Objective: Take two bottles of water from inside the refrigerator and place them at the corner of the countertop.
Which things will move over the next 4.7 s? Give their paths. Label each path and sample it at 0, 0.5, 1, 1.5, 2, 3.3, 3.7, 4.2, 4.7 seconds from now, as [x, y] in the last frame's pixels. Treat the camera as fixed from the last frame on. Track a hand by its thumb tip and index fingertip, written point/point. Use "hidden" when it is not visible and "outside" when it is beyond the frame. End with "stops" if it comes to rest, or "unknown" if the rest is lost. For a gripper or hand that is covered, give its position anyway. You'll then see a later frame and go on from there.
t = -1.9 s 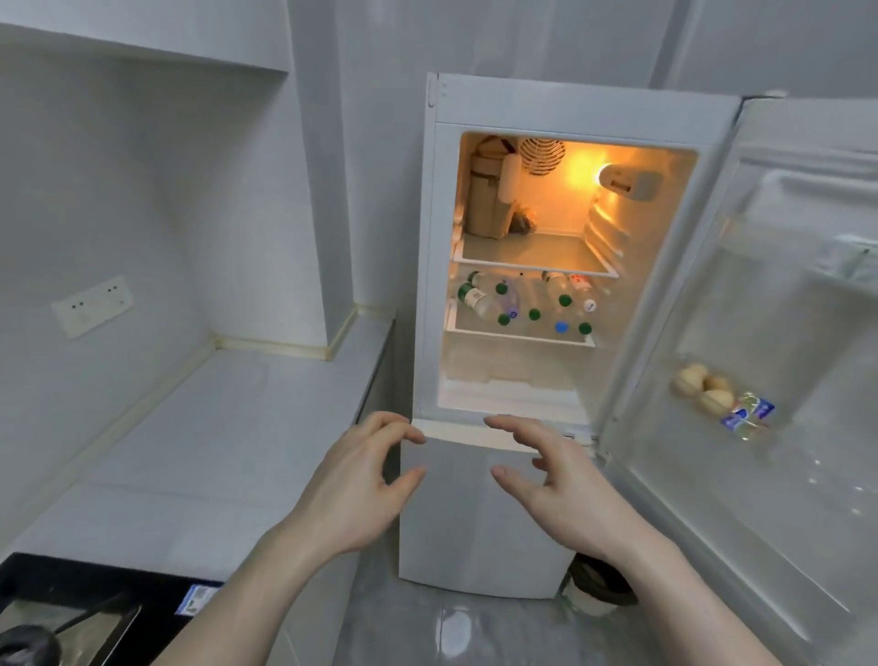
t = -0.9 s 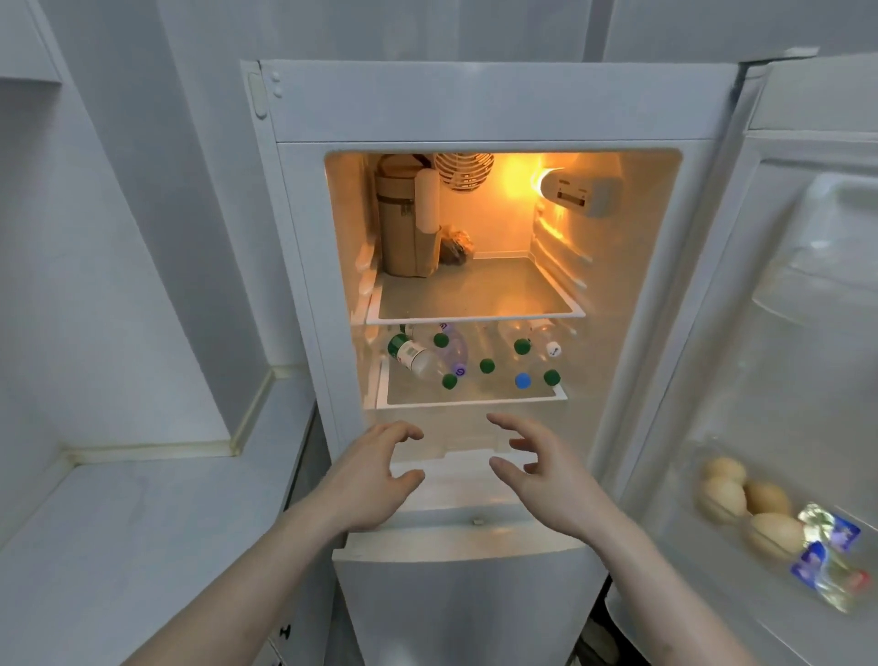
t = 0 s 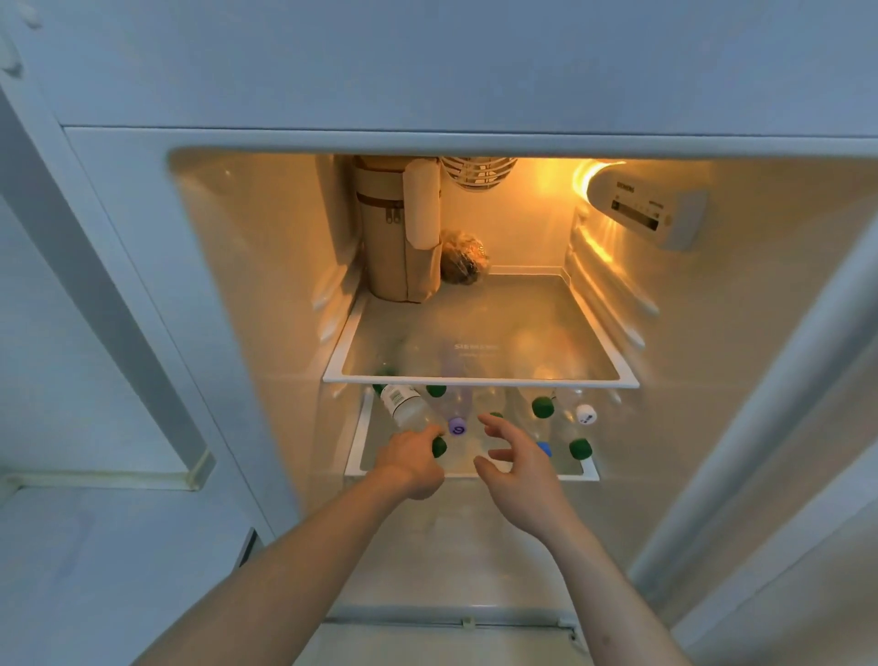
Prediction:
green-capped water bottle with green and white label: [407, 408] [381, 426] [379, 431] [372, 459] [314, 612] hidden hidden hidden hidden
green-capped water bottle with green and white label: [435, 387] [435, 387] [415, 411] [421, 423] [395, 492] hidden hidden hidden hidden
left hand: [435, 472]/[444, 433] [383, 499]/[392, 472] [384, 514]/[392, 480] [372, 513]/[375, 500] [292, 614]/[289, 600] unknown
right hand: [478, 455]/[481, 413] [424, 444]/[418, 408] [423, 461]/[406, 425] [412, 475]/[418, 454] [401, 461]/[403, 457] unknown

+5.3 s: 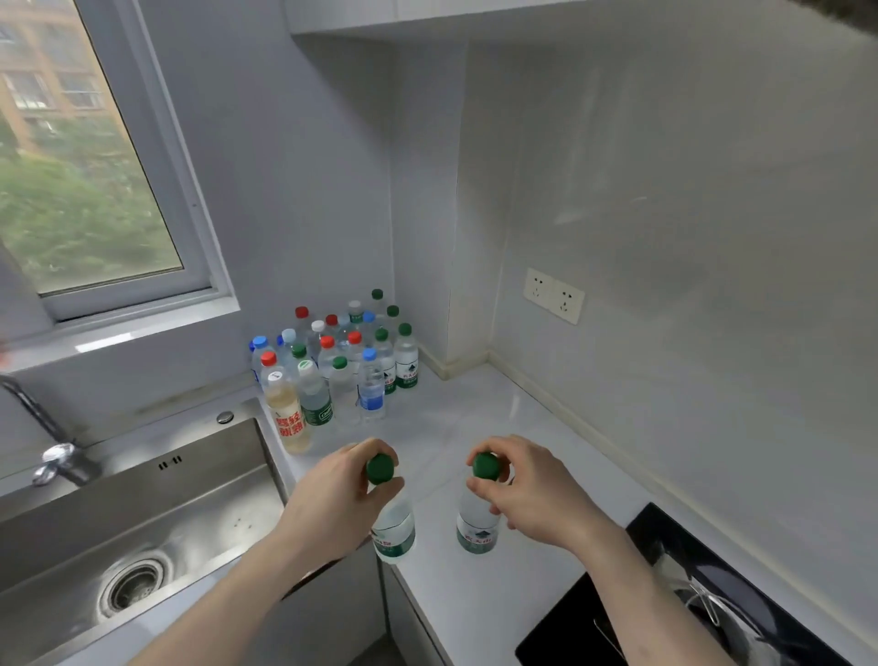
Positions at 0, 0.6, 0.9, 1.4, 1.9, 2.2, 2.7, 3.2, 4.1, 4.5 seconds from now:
green-capped water bottle with green and white label: [391, 514] [390, 398] [388, 371] [392, 366] [388, 368] [390, 367] [388, 361] [385, 334] hidden hidden
green-capped water bottle with green and white label: [479, 509] [461, 439] [452, 411] [453, 408] [444, 405] [433, 396] [428, 390] [423, 385] [423, 385] hidden
left hand: [402, 475]/[392, 465] [404, 377]/[401, 369] [401, 357]/[399, 349] [405, 352]/[404, 346] [400, 357]/[397, 349] [400, 353]/[395, 347] [399, 348]/[392, 342] [399, 361]/[407, 349] outside unknown
right hand: [472, 479]/[473, 470] [445, 386]/[448, 381] [436, 360]/[438, 356] [434, 356]/[437, 352] [428, 353]/[431, 351] [420, 348]/[421, 345] [418, 342]/[417, 333] [433, 362]/[438, 342] outside unknown

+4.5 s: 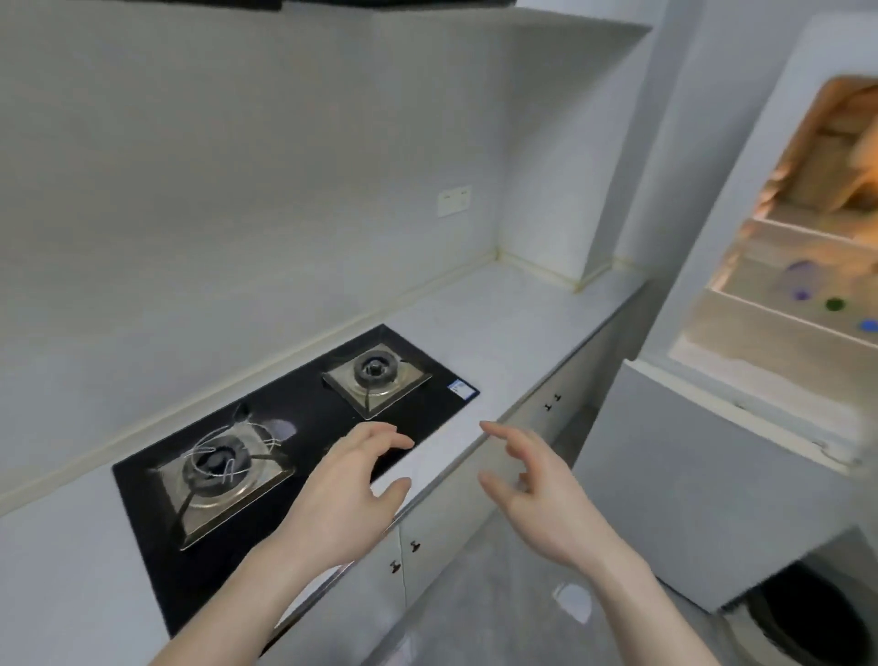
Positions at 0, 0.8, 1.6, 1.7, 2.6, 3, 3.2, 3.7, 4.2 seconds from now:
clear unlabelled bottle with green cap: [833, 290] [833, 290] [833, 290] [833, 290] [833, 290] [845, 291] [843, 294] [828, 293] [860, 290]
left hand: [408, 475]/[416, 439] [617, 329]/[635, 315] [759, 300]/[776, 288] [775, 295]/[789, 282] [807, 301]/[816, 288] [812, 301]/[823, 289] [810, 299]/[825, 293] [801, 276]/[805, 269] [791, 257]/[796, 256]
right hand: [484, 470]/[481, 422] [692, 348]/[703, 318] [829, 304]/[845, 278] [846, 296]/[863, 271] [850, 306]/[868, 291] [828, 312]/[841, 296] [831, 309]/[838, 291] [796, 312]/[812, 303] [854, 278]/[862, 272]

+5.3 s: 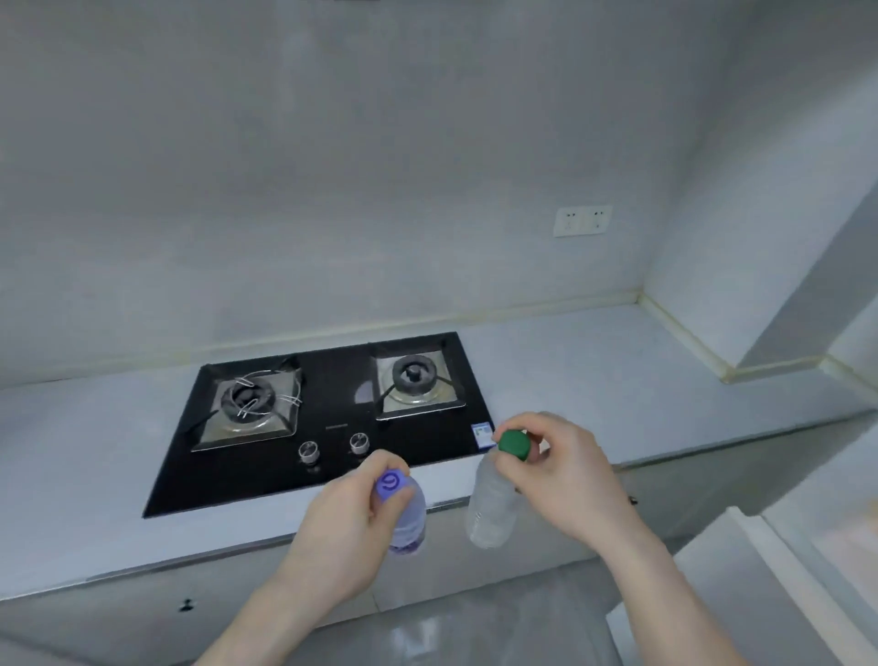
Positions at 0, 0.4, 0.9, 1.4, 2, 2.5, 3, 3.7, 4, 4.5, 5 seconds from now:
purple-tinted bottle with purple cap: [402, 514] [134, 588] outside outside outside outside outside outside outside hidden hidden
clear unlabelled bottle with green cap: [497, 492] [299, 513] [52, 526] outside outside outside outside outside outside hidden hidden
left hand: [406, 484]/[405, 484] [172, 535]/[169, 533] outside outside outside outside outside outside outside [188, 426]/[216, 409] [446, 464]/[473, 462]
right hand: [501, 458]/[496, 444] [282, 481]/[274, 467] [8, 499]/outside outside outside outside outside outside outside [238, 460]/[267, 405] [504, 530]/[545, 484]

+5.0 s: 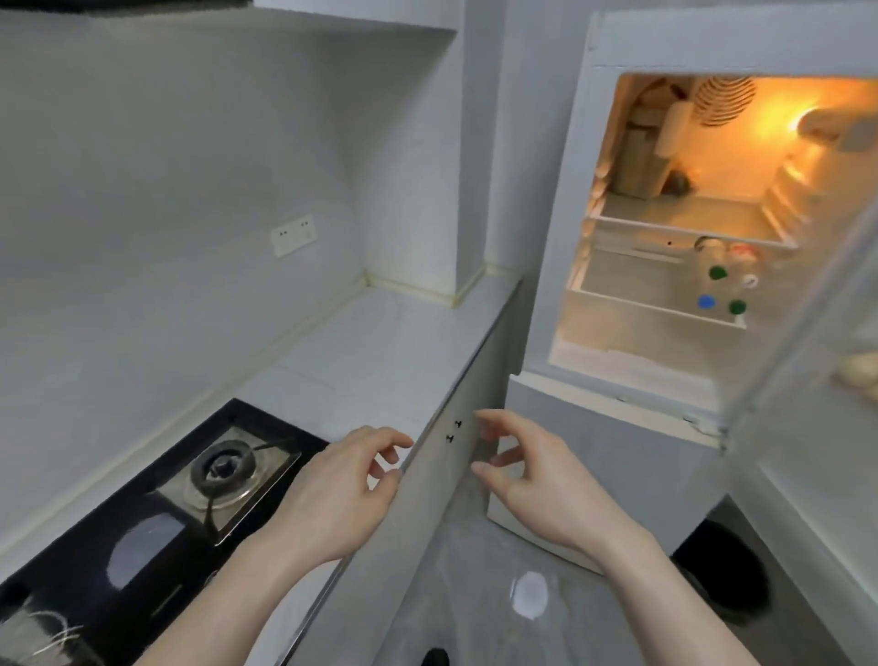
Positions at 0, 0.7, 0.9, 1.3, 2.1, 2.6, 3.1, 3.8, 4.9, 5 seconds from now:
green-capped water bottle with green and white label: [712, 258] [712, 258] [712, 258] [712, 258] [725, 266] [701, 255] [652, 259] [555, 343] outside outside
white-capped bottle with red and white label: [744, 265] [744, 265] [744, 265] [744, 265] [752, 270] [742, 263] [705, 243] [613, 306] outside outside
left hand: [398, 462]/[416, 443] [540, 318]/[555, 308] [580, 306]/[596, 296] [654, 284]/[665, 274] [730, 264]/[718, 270] [698, 253]/[698, 257] [640, 264]/[634, 267] [539, 325]/[533, 327] outside outside
right hand: [476, 461]/[474, 412] [597, 322]/[605, 297] [636, 308]/[646, 285] [710, 289]/[724, 273] [741, 286]/[764, 276] [741, 273]/[742, 273] [725, 259]/[719, 250] [624, 288]/[617, 287] outside outside

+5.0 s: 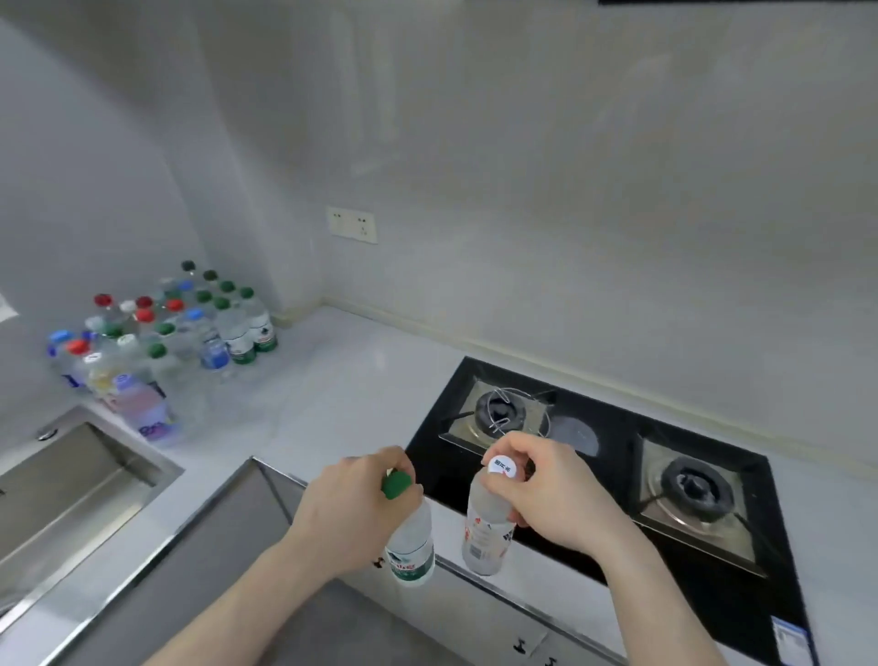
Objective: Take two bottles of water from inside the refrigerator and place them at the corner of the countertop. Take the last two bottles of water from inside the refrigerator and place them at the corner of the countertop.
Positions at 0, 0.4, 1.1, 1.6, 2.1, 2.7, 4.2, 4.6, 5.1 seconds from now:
green-capped water bottle with green and white label: [407, 531] [290, 417] [198, 345] [170, 328] [161, 334] [172, 348] stops
white-capped bottle with red and white label: [488, 519] [353, 399] [253, 342] [222, 327] [203, 330] stops
left hand: [416, 484]/[406, 485] [293, 399]/[287, 402] [217, 331]/[210, 334] [190, 314]/[187, 315] [178, 320]/[177, 319] [185, 333]/[181, 330] [156, 365]/[151, 335] [152, 360]/[145, 333] [212, 325]/[226, 308]
right hand: [487, 474]/[486, 471] [353, 388]/[353, 381] [261, 337]/[261, 333] [235, 321]/[236, 318] [217, 323]/[217, 320] [206, 319]/[212, 317] [200, 342]/[206, 316] [188, 344]/[201, 319] [258, 349]/[278, 323]

